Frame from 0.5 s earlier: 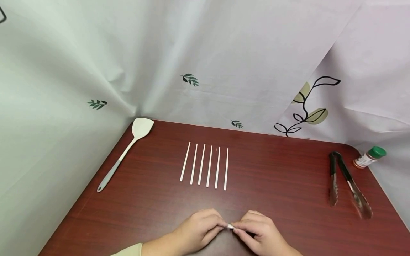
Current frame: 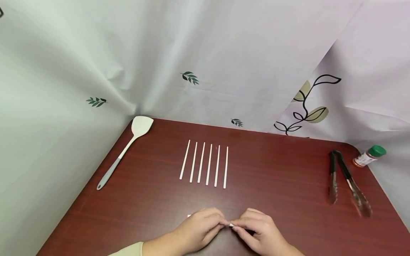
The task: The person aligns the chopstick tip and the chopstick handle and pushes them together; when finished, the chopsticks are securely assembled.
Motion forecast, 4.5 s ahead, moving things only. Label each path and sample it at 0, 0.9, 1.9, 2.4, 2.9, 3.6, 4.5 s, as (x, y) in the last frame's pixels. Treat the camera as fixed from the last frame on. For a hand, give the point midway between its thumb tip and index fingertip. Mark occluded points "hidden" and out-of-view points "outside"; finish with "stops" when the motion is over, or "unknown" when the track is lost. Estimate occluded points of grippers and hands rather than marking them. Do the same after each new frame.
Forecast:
white chopstick handle: (222, 223) (238, 203) (236, 181) stops
white chopstick tip: (238, 228) (254, 180) (237, 160) stops
left hand: (225, 230) (236, 213) (237, 188) (236, 184) (238, 187) (202, 219) (205, 215)
right hand: (230, 231) (257, 173) (234, 160) (234, 158) (239, 160) (235, 226) (234, 221)

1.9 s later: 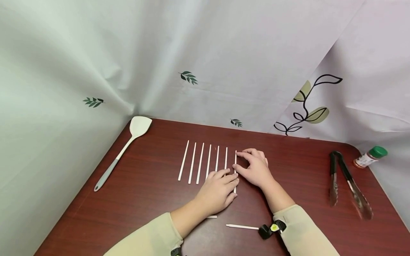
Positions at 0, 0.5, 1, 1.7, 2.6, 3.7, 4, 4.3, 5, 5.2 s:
white chopstick handle: (209, 217) (209, 217) (209, 217) (209, 217) (206, 214) (217, 220) (218, 221) (220, 223) (221, 224) (223, 220)
white chopstick tip: (243, 227) (243, 227) (243, 227) (243, 227) (245, 224) (242, 224) (241, 225) (242, 225) (242, 224) (246, 215)
left hand: (236, 190) (235, 185) (237, 189) (201, 221) (204, 217) (215, 223) (217, 223) stops
right hand: (233, 160) (233, 159) (238, 161) (234, 228) (233, 224) (231, 225) (231, 226) (232, 227) (231, 226) (239, 218)

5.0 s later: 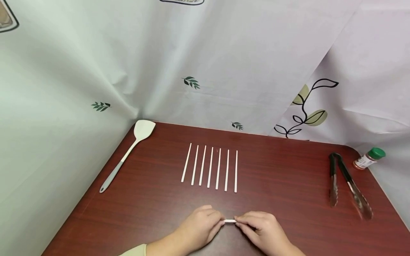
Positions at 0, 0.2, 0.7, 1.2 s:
white chopstick handle: (224, 221) (225, 218) (240, 218) (247, 209)
white chopstick tip: (243, 223) (248, 215) (253, 191) (249, 182)
left hand: (222, 225) (222, 224) (234, 234) (247, 220)
right hand: (233, 225) (241, 217) (254, 188) (247, 175)

